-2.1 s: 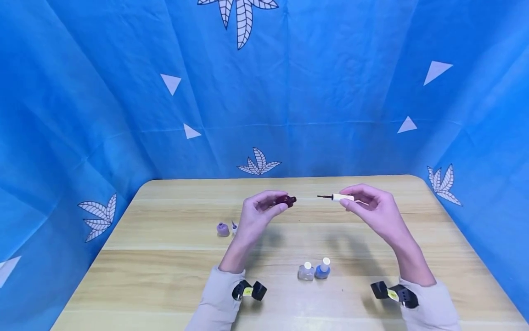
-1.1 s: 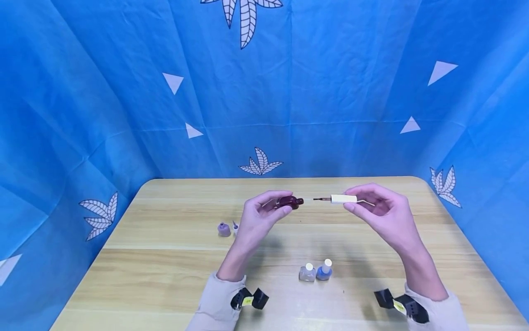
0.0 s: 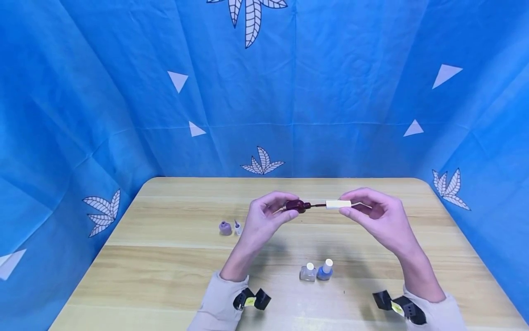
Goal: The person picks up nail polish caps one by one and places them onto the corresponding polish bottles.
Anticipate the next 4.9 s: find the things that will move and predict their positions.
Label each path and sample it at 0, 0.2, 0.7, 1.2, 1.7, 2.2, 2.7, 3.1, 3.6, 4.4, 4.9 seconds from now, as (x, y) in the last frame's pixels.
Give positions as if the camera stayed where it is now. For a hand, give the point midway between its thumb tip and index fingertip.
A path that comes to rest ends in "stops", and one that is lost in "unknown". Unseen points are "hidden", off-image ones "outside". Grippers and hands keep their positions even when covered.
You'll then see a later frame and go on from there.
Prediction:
white cap with dark red brush: (337, 204) (337, 204) (333, 206) (330, 208) (327, 210) (326, 210) (325, 211) stops
left hand: (294, 206) (296, 207) (297, 209) (300, 209) stops
right hand: (341, 207) (340, 207) (337, 209) (332, 210) (329, 213) stops

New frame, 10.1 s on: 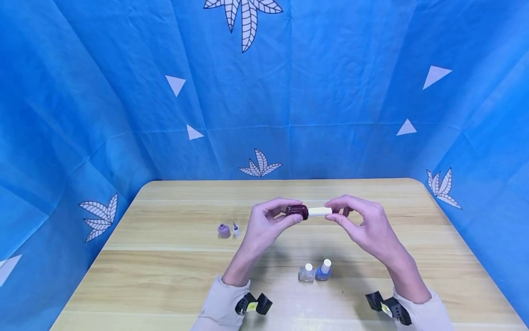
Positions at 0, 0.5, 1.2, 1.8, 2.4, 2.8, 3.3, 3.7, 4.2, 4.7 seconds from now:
dark red nail polish bottle: (298, 211) (299, 209) (299, 213) (296, 211) (298, 212) (299, 213) (299, 214) (297, 213) (302, 221) (297, 235)
white cap with dark red brush: (320, 211) (321, 207) (320, 213) (319, 210) (320, 213) (320, 213) (321, 214) (319, 213) (319, 213) (308, 223)
left hand: (298, 211) (300, 209) (300, 213) (298, 211) (299, 212) (299, 212) (301, 214) (298, 213) (298, 220) (294, 236)
right hand: (324, 214) (325, 211) (325, 217) (323, 212) (322, 216) (322, 216) (322, 219) (323, 215) (325, 211) (311, 219)

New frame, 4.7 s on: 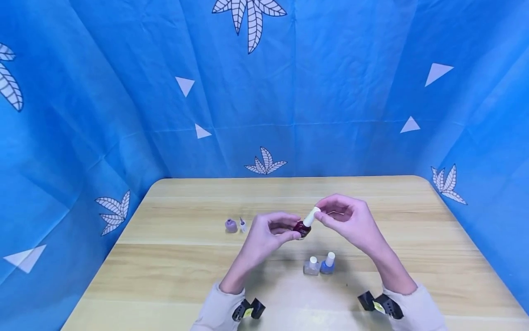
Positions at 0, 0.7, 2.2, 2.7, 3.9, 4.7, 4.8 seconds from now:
dark red nail polish bottle: (302, 228) (300, 231) (296, 255) (294, 259) (292, 264) stops
white cap with dark red brush: (312, 216) (308, 220) (296, 246) (295, 250) (294, 256) stops
left hand: (299, 229) (295, 231) (289, 256) (289, 261) (286, 266) (258, 225) (253, 221)
right hand: (314, 212) (310, 218) (294, 244) (293, 250) (294, 257) (289, 230) (287, 225)

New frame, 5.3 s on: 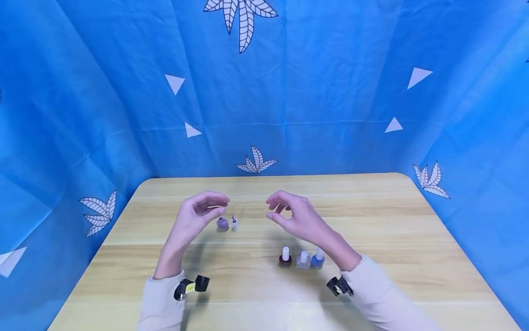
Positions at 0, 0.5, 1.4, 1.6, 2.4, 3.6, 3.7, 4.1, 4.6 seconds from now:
purple nail polish bottle: (222, 224) (222, 224) (222, 224) (222, 224) (223, 225) (223, 224) (223, 224) (220, 218) (221, 212)
white cap with purple brush: (234, 224) (234, 224) (234, 224) (234, 224) (235, 225) (235, 221) (235, 221) (242, 217) (249, 211)
left hand: (222, 205) (211, 208) (213, 216) (214, 219) (217, 224) (218, 225) (217, 224) (216, 220) (217, 213)
right hand: (263, 211) (253, 208) (236, 216) (234, 218) (234, 226) (231, 226) (232, 226) (238, 220) (247, 216)

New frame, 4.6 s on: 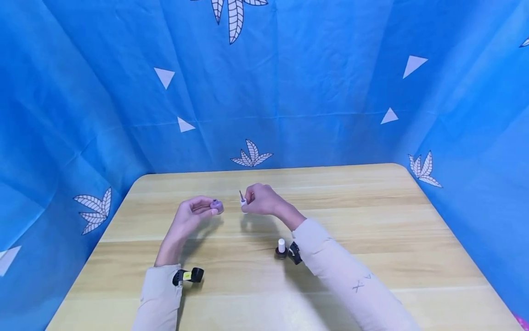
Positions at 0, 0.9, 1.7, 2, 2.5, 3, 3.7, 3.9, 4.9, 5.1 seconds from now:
purple nail polish bottle: (217, 207) (225, 199) (245, 185) (252, 185) (256, 183) (260, 180) (266, 183) (266, 183) (271, 185) (272, 186)
white cap with purple brush: (244, 205) (261, 187) (291, 178) (301, 176) (311, 175) (314, 175) (317, 178) (314, 179) (307, 183) (306, 184)
left hand: (213, 208) (221, 199) (241, 186) (251, 186) (255, 183) (257, 180) (263, 184) (261, 185) (267, 187) (268, 188)
right hand: (242, 209) (257, 189) (286, 180) (297, 176) (312, 175) (317, 176) (322, 180) (319, 181) (311, 184) (310, 185)

